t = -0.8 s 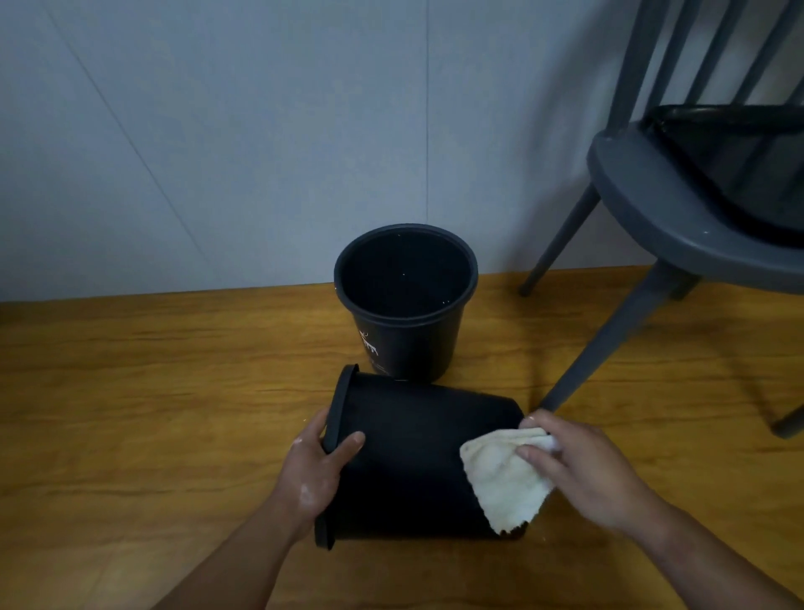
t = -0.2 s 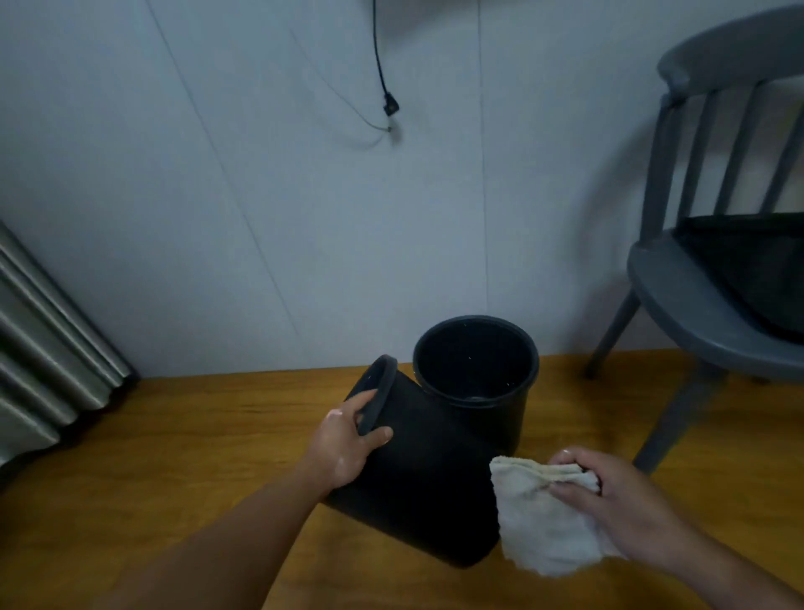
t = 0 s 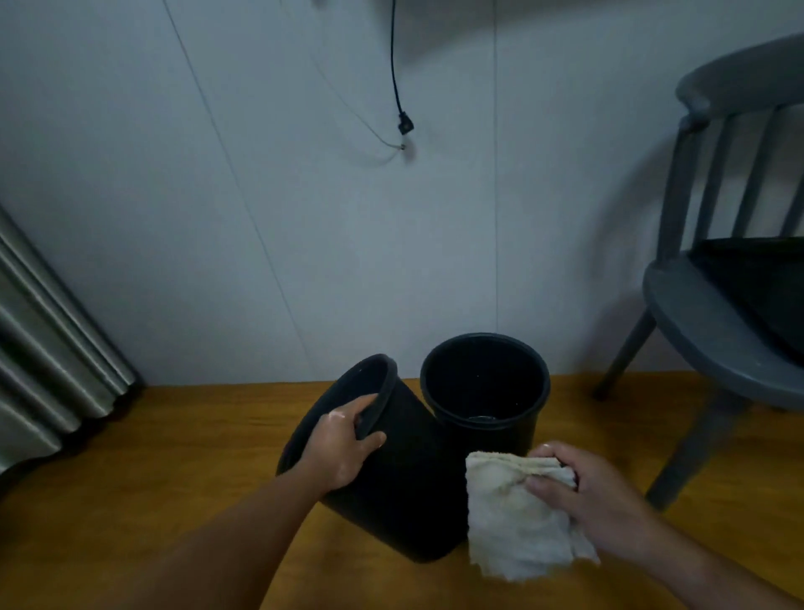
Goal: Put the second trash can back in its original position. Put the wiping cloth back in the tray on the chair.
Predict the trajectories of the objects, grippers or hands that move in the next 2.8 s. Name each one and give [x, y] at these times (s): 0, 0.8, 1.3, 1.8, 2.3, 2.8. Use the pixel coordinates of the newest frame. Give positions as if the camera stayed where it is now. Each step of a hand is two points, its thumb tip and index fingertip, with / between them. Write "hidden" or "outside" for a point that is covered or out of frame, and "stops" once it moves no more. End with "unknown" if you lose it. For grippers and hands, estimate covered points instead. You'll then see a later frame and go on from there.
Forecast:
black plastic trash can: [383, 459] [367, 397] [367, 384] stops
white wiping cloth: [521, 516] [501, 441] [534, 409] outside outside outside
left hand: [385, 431]/[381, 390] [392, 414]/[404, 384] [399, 400]/[400, 362] [757, 155]/[731, 183] outside outside/[799, 272]
right hand: [524, 480]/[521, 476] [509, 423]/[505, 418] [545, 392]/[543, 387] outside outside outside

